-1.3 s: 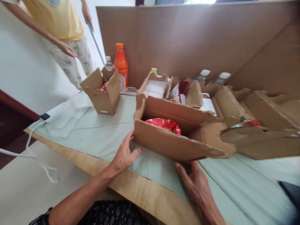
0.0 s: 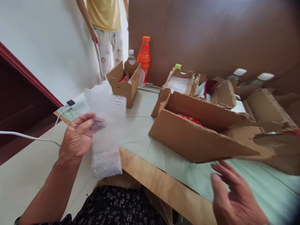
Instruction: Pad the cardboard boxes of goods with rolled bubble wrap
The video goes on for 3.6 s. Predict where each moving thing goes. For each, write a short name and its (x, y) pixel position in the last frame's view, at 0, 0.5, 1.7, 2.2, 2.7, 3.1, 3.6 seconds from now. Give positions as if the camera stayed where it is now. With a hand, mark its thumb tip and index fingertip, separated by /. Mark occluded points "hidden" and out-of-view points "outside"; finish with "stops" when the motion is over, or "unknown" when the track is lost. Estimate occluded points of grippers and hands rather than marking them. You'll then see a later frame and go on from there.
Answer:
strip of bubble wrap: (106, 130) (153, 172) (175, 182) (169, 169) (167, 169) (168, 170) (151, 162)
left hand: (97, 120)/(93, 117) (149, 162)/(147, 158) (148, 160)/(151, 154) (152, 167)/(160, 161) (130, 160)/(137, 151) (136, 150)/(135, 150) (128, 129)/(128, 119)
right hand: (213, 172)/(214, 163) (195, 177)/(211, 166) (228, 190)/(226, 186) (194, 181)/(198, 167) (215, 210)/(211, 195) (211, 184)/(212, 184) (187, 197)/(187, 184)

